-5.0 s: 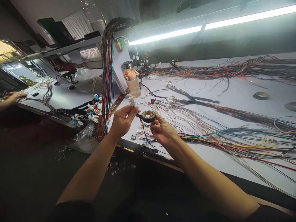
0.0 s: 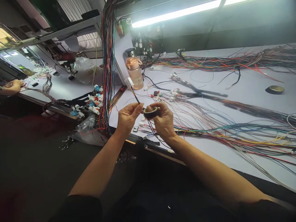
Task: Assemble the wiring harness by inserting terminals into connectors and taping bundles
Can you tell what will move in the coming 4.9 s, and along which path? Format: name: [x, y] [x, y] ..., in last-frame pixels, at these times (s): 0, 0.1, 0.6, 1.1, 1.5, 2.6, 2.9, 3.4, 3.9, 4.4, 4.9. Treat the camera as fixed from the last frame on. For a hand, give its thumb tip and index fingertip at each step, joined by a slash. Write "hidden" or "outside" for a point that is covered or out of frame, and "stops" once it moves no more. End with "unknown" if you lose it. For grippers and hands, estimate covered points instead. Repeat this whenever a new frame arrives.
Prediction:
black tape roll: [151, 112] [150, 113] [146, 110] [140, 111] [146, 119] [145, 117] [141, 111] [125, 107] [127, 121] [125, 127] [137, 121]
wire bundle with white connector: [140, 105] [140, 106] [142, 102] [142, 99] [139, 101] [146, 105] [143, 105] [118, 96] [121, 112] [119, 116] [121, 121]
left hand: [142, 106]/[142, 105] [143, 106]/[142, 106] [148, 105]/[147, 105] [144, 95]/[142, 96] [140, 97]/[140, 100] [150, 108]/[151, 108] [144, 100]/[143, 103] [120, 92]/[117, 96] [122, 110]/[121, 112] [122, 114]/[122, 116] [121, 118]/[122, 120]
right hand: [148, 106]/[151, 107] [148, 108]/[150, 108] [142, 114]/[143, 113] [147, 117]/[141, 110] [145, 112]/[146, 113] [141, 120]/[143, 121] [150, 119]/[147, 118] [160, 117]/[163, 121] [167, 118]/[166, 123] [126, 127]/[121, 124] [139, 119]/[141, 118]

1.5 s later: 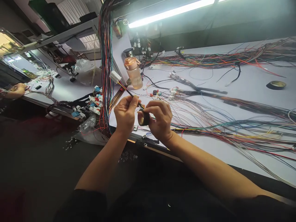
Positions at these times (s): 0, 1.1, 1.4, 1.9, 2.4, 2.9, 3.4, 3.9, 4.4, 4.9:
black tape roll: [143, 118] [144, 116] [139, 110] [124, 107] [127, 121] [125, 126] [137, 120] [132, 119] [125, 123] [132, 128]
wire bundle with white connector: [136, 101] [144, 104] [141, 104] [116, 97] [121, 112] [119, 116] [121, 120] [118, 117] [121, 114] [118, 116]
left hand: [138, 97]/[138, 99] [147, 107]/[148, 107] [142, 100]/[141, 102] [118, 93]/[116, 96] [122, 110]/[120, 113] [122, 113]/[122, 116] [120, 118]/[122, 120] [120, 117]/[122, 118] [121, 113]/[123, 115] [119, 114]/[121, 117]
right hand: [142, 111]/[143, 112] [140, 119]/[141, 120] [148, 118]/[146, 117] [159, 116]/[162, 120] [165, 116]/[165, 122] [126, 126]/[121, 124] [138, 119]/[140, 117] [138, 121]/[134, 110] [134, 126]/[131, 118] [132, 123]/[133, 123]

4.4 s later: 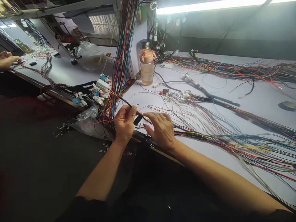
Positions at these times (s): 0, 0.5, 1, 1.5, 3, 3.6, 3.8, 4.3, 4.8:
black tape roll: [138, 120] [144, 127] [146, 125] [150, 115] [156, 125] [151, 121] [155, 114] [151, 116] [157, 128]
wire bundle with white connector: [133, 109] [130, 111] [132, 116] [134, 116] [139, 113] [142, 116] [142, 112] [141, 109] [142, 111]
left hand: [135, 108]/[135, 111] [133, 109]/[133, 112] [141, 115]/[141, 117] [143, 116]/[144, 118] [149, 115]/[148, 113] [152, 118]/[151, 119] [149, 113]/[149, 115] [149, 108]/[145, 111] [150, 110]/[148, 114]
right hand: [145, 124]/[142, 114] [145, 121]/[145, 120] [147, 120]/[149, 119] [153, 115]/[151, 110] [155, 118]/[155, 119] [153, 121]/[153, 120] [162, 118]/[159, 112] [160, 122]/[155, 120] [159, 122]/[155, 121]

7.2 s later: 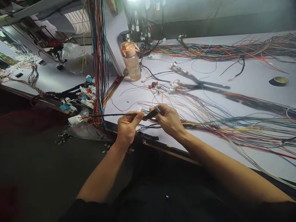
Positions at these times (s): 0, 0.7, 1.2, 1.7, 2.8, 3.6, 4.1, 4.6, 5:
black tape roll: [153, 113] [147, 119] [156, 123] [159, 118] [154, 124] [169, 118] [162, 117] [163, 119] [164, 126]
wire bundle with white connector: [129, 114] [133, 107] [134, 110] [135, 112] [142, 108] [141, 108] [145, 113] [146, 103] [145, 105]
left hand: [144, 114]/[142, 114] [145, 106]/[143, 108] [146, 109]/[143, 111] [150, 114]/[150, 116] [154, 110]/[152, 111] [153, 110]/[152, 108] [156, 114]/[154, 116] [157, 106]/[154, 108] [156, 105]/[154, 108]
right hand: [150, 110]/[151, 115] [162, 117]/[155, 112] [154, 116]/[156, 116] [156, 111]/[160, 114] [156, 120]/[153, 116] [166, 112]/[171, 115] [162, 117]/[160, 113] [177, 122]/[171, 118] [166, 119]/[163, 119]

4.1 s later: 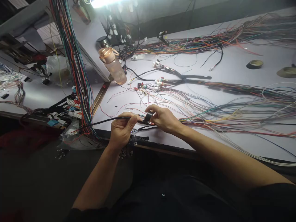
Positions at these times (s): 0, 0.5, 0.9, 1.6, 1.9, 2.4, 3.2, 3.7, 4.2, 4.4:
black tape roll: [148, 118] [145, 121] [146, 128] [154, 116] [150, 117] [150, 121] [161, 120] [153, 116] [152, 116] [151, 122]
wire bundle with white connector: [126, 118] [125, 109] [125, 110] [129, 118] [129, 121] [135, 109] [135, 115] [137, 119] [140, 114] [138, 118]
left hand: [136, 117]/[136, 119] [135, 109]/[135, 111] [135, 109]/[135, 111] [142, 118]/[142, 120] [141, 121]/[141, 122] [145, 111]/[144, 111] [144, 116]/[144, 111] [151, 120]/[149, 120] [150, 116]/[149, 115] [149, 118]/[148, 117]
right hand: [148, 118]/[146, 115] [159, 122]/[153, 119] [148, 121]/[145, 121] [152, 114]/[153, 118] [154, 115]/[150, 114] [163, 116]/[157, 111] [158, 115]/[161, 116] [156, 115]/[154, 110] [190, 113]/[186, 112] [186, 123]/[185, 118]

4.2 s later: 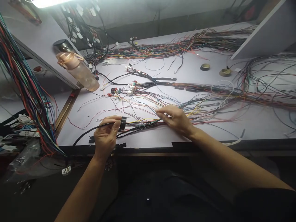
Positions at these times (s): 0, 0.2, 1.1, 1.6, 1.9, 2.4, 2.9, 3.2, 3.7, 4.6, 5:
black tape roll: [123, 123] [122, 130] [124, 141] [124, 141] [123, 142] [123, 139] [136, 139] [132, 128] [129, 124] [144, 130] [141, 129]
wire bundle with white connector: [109, 123] [109, 127] [112, 137] [113, 135] [112, 135] [111, 132] [112, 135] [112, 137] [113, 137] [114, 129] [118, 134]
left hand: [120, 124]/[119, 123] [120, 125]/[119, 125] [121, 135]/[122, 135] [120, 133]/[120, 134] [121, 133]/[120, 133] [121, 130]/[121, 130] unknown
right hand: [159, 115]/[156, 114] [159, 125]/[157, 119] [145, 118]/[149, 121] [157, 115]/[155, 116] [153, 131]/[149, 128] [119, 146]/[126, 138] [134, 138]/[136, 145] [134, 123]/[131, 129] [133, 131]/[132, 129] [141, 126]/[141, 126] [139, 124]/[140, 126]

